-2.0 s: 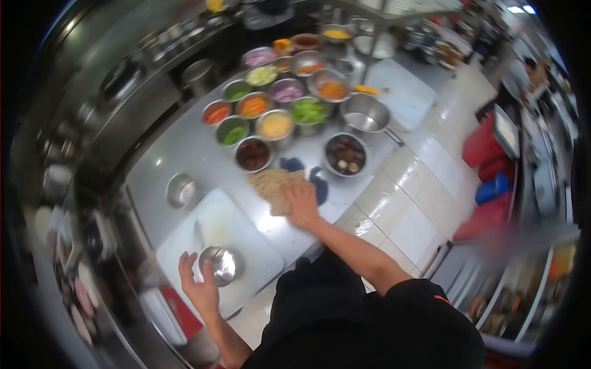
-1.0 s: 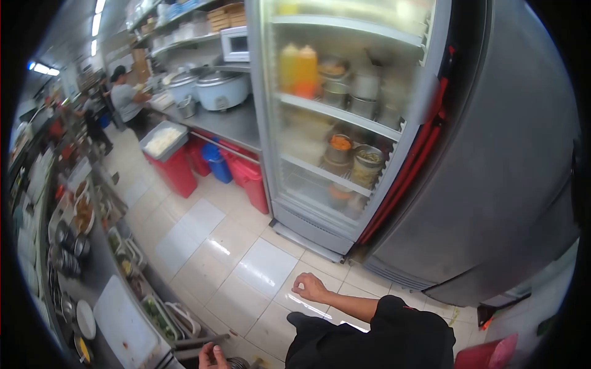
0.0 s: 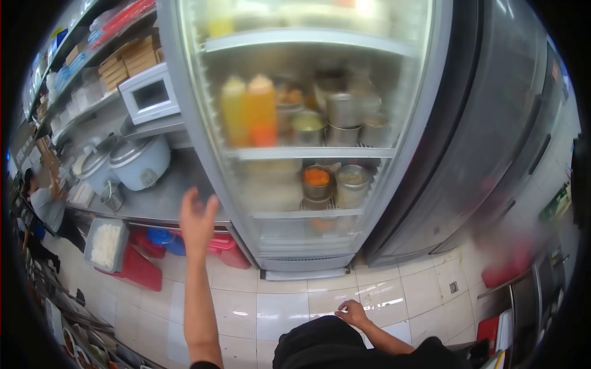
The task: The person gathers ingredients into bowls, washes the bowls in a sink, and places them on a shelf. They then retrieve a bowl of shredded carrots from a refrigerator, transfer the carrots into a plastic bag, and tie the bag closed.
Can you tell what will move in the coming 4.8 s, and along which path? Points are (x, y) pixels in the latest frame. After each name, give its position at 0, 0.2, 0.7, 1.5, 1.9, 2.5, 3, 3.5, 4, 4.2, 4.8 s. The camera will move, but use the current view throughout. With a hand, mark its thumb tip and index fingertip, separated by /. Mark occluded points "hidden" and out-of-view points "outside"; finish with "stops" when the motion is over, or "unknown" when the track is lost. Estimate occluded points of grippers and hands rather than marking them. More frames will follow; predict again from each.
glass refrigerator door: (303, 129) (307, 128) (309, 129) (390, 212) (482, 213) (470, 229) (471, 226) (464, 245) (462, 250) (462, 247) (467, 237)
left hand: (214, 199)/(196, 189) (202, 126)/(189, 125) (202, 125)/(195, 132) (270, 363)/(271, 357) (310, 342)/(305, 343) (260, 353)/(255, 354) (257, 355)/(255, 355) (313, 148)/(316, 152) (310, 129)/(314, 131) (302, 134)/(306, 135) (286, 203)/(286, 203)
right hand: (335, 312)/(340, 308) (334, 328)/(341, 326) (330, 333)/(336, 332) outside (474, 335)/(489, 333) (510, 295)/(520, 288) (501, 308)/(512, 307) (493, 351)/(506, 342) (506, 348)/(511, 345) (505, 353)/(510, 347) (497, 343)/(512, 329)

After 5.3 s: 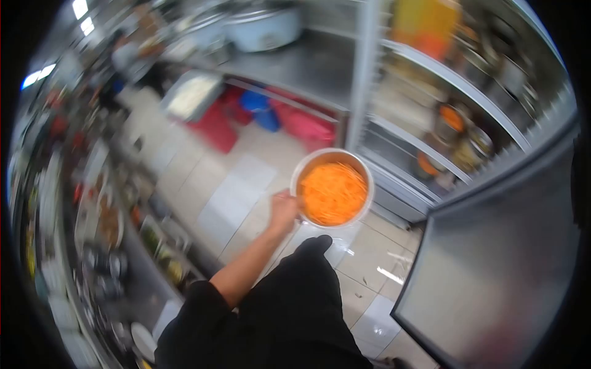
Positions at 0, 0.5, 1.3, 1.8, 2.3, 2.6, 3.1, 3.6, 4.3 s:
steel bowl of shredded carrots: hidden hidden (107, 219) (129, 198) (122, 187) (126, 199) hidden hidden (125, 195)
steel bowl of shredded carrots: hidden hidden hidden hidden (146, 174) (159, 154) (144, 190) (117, 264) (114, 242)
bunch of shredded carrots: hidden hidden hidden hidden (147, 175) (159, 155) (145, 190) (121, 266) (119, 261)

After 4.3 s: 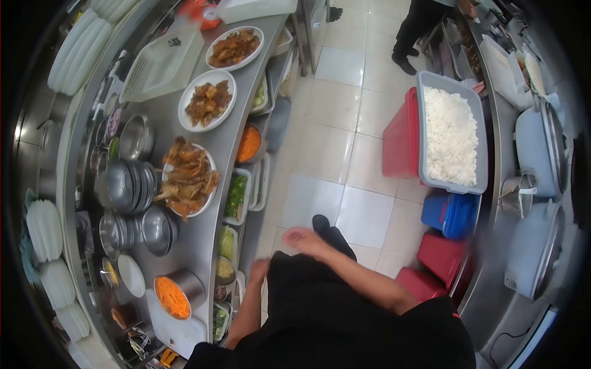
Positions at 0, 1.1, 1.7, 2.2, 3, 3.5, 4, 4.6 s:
clear plastic bag: hidden hidden (562, 106) hidden hidden (535, 96) (466, 91) (372, 124)
left hand: (268, 256)/(269, 263) (324, 69)/(323, 75) (381, 54)/(378, 58) unknown
right hand: (283, 239)/(283, 237) (494, 87)/(496, 90) unknown

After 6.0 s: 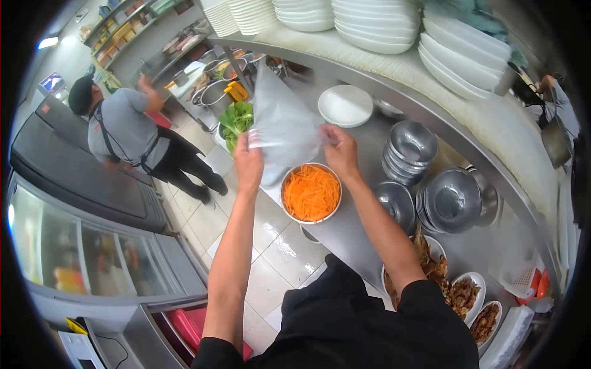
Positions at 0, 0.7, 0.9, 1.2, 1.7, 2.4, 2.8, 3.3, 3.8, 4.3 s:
clear plastic bag: (282, 125) (325, 121) (333, 135) (327, 131) (321, 125) (310, 112) (288, 100) (316, 120) (315, 129) (311, 132)
bunch of shredded carrots: (311, 194) (311, 194) (311, 194) (307, 191) (305, 186) (314, 166) (315, 133) (313, 134) (309, 128) (310, 130)
left hand: (254, 132)/(257, 132) (303, 101)/(311, 99) (312, 125)/(313, 110) (306, 145)/(319, 130) (306, 128)/(310, 123) (315, 128)/(324, 131) (301, 111)/(313, 115) (292, 107)/(301, 106) (293, 114)/(301, 115) (286, 120)/(295, 120)
right hand: (323, 141)/(320, 126) (306, 209)/(298, 174) (309, 204)/(301, 177) (309, 203)/(306, 179) (311, 197)/(307, 175) (315, 150)/(316, 150) (324, 118)/(323, 118) (320, 135)/(334, 114) (310, 152)/(312, 138) (293, 193)/(312, 167)

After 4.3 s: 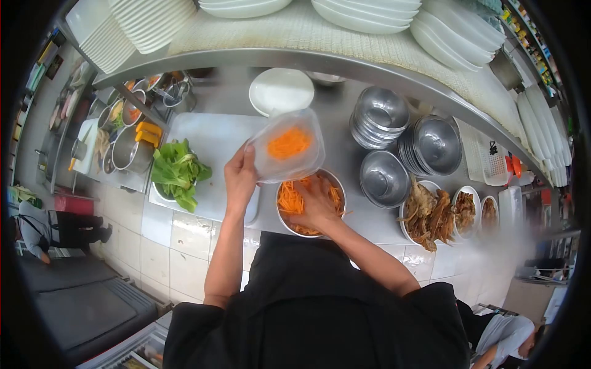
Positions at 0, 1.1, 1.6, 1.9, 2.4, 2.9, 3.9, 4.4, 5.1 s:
clear plastic bag: (287, 145) (290, 136) (288, 124) (278, 129) (281, 129) (284, 136) (288, 144) (283, 145) (275, 142)
bunch of shredded carrots: (288, 144) (306, 206) (329, 159) (293, 146) (281, 139) (286, 141) (284, 148) (334, 187) (285, 147)
left hand: (251, 144)/(257, 138) (260, 158)/(267, 131) (266, 166)/(269, 134) (267, 168)/(267, 131) (254, 151)/(247, 110) (256, 163)/(247, 128) (259, 177)/(250, 137) (257, 180)/(245, 141) (258, 178)/(253, 131)
right hand: (292, 216)/(295, 179) (315, 211)/(308, 188) (330, 167)/(330, 149) (290, 137)/(286, 133) (280, 140)/(290, 117) (323, 218)/(303, 188) (316, 210)/(307, 188) (327, 194)/(329, 171) (274, 138)/(275, 135)

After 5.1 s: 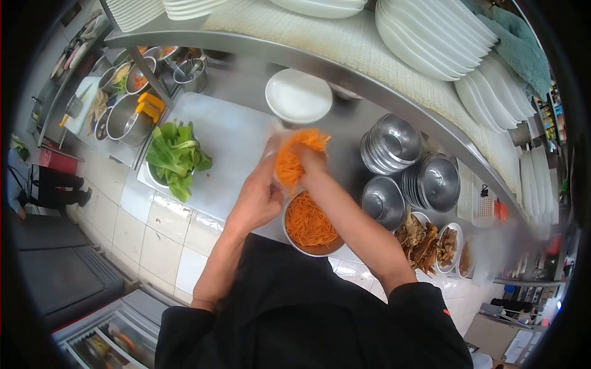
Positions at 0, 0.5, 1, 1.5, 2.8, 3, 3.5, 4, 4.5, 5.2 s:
steel bowl of shredded carrots: (314, 223) (314, 223) (314, 223) (314, 223) (314, 223) (314, 223) (314, 223) (314, 223) (326, 231) (223, 126)
bunch of shredded carrots: (297, 155) (286, 148) (294, 155) (293, 158) (282, 164) (281, 158) (284, 150) (287, 158) stops
left hand: (269, 186)/(276, 136) (266, 167)/(258, 121) (266, 180)/(256, 138) (264, 183)/(254, 139) (257, 183)/(254, 135) (261, 179)/(255, 132) (262, 170)/(259, 130) (265, 212)/(257, 208) (296, 235)/(296, 223) (236, 168)/(245, 161)
right hand: (289, 144)/(290, 141) (292, 167)/(299, 162) (291, 229)/(288, 213) (289, 231)/(302, 198) (277, 145)/(271, 141) (277, 136)/(279, 134) (305, 152)/(304, 146) (292, 230)/(289, 223) (359, 208)/(358, 205) (303, 156)/(303, 139)

